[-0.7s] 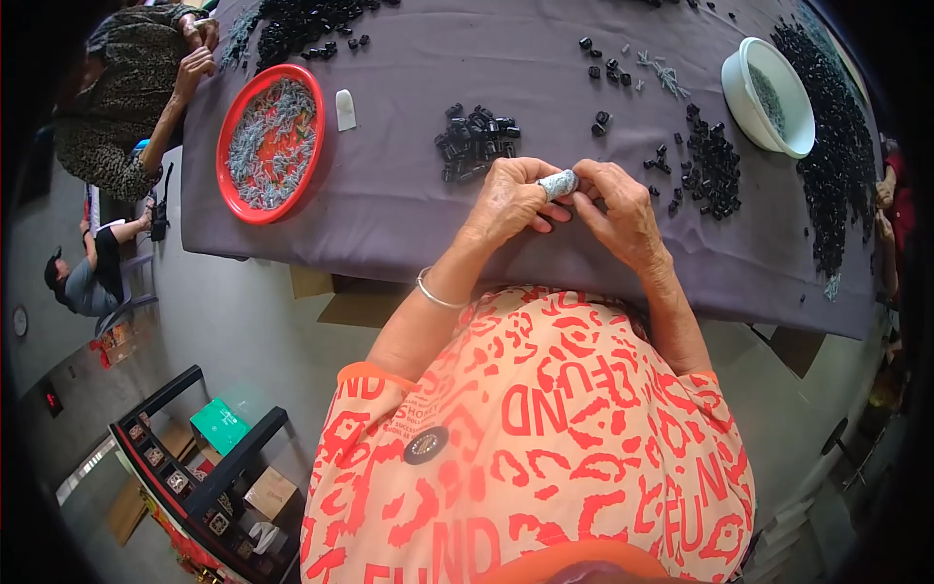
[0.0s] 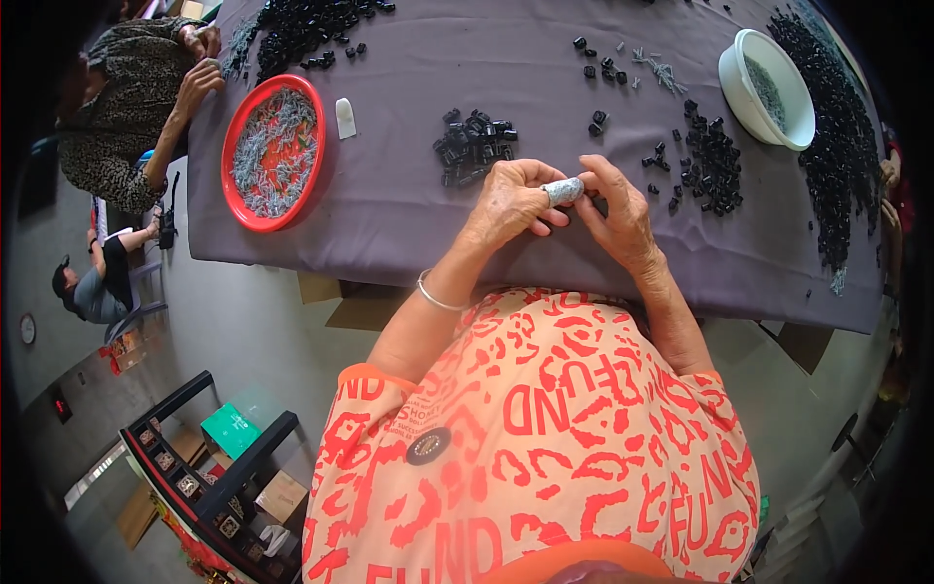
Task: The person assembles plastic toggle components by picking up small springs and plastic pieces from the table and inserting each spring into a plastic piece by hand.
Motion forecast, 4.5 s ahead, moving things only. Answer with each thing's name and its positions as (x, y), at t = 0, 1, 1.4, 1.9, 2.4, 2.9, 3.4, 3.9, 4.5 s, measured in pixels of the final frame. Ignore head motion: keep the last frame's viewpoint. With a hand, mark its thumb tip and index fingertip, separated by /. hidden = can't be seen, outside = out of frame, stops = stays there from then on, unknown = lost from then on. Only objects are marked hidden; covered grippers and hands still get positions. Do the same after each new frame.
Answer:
black plastic toggle housing: (598, 117) (598, 117) (598, 117) (598, 117) (581, 119) (571, 127) (560, 135) stops
small black plastic plunger: (648, 162) (648, 162) (648, 162) (648, 162) (648, 162) (648, 162) (649, 158) (622, 179) (600, 191)
small metal spring: hidden hidden hidden hidden hidden (682, 176) (687, 189) (622, 181) (602, 192)
left hand: (569, 177)/(566, 185) (558, 199)/(562, 193) (568, 195)/(566, 195) (499, 129)/(500, 107) (584, 127)/(580, 111) (562, 148)/(566, 133) (629, 165)/(635, 148) (605, 187)/(611, 173) (585, 196)/(592, 183)
right hand: (581, 191)/(582, 159) (517, 200)/(502, 155) (611, 132)/(611, 108) (624, 134)/(629, 129) (647, 157)/(648, 150) (687, 182)/(690, 177) (692, 196)/(696, 189) (633, 189)/(637, 180) (615, 195)/(616, 188)

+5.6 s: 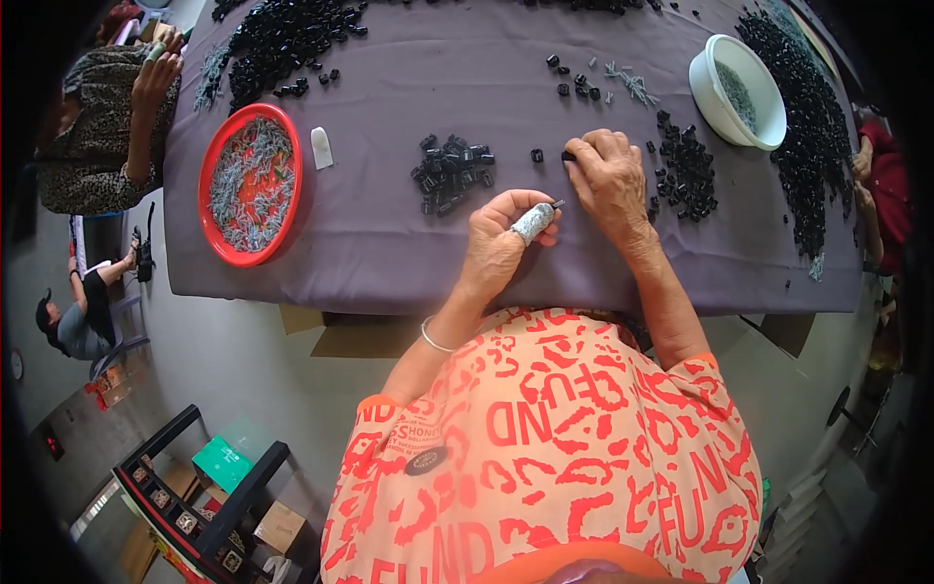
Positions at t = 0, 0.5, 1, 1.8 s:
black plastic toggle housing: (568, 156) (593, 175) (602, 192) (601, 218)
small black plastic plunger: (555, 206) (554, 193) (567, 208) (577, 224)
small metal spring: (560, 201) (559, 188) (571, 200) (583, 217)
left hand: (544, 210)/(548, 202) (541, 201)/(545, 189) (552, 213)/(555, 199) (563, 231)/(565, 214)
right hand: (574, 165)/(574, 149) (602, 181)/(596, 163) (607, 197)/(596, 175) (603, 227)/(606, 207)

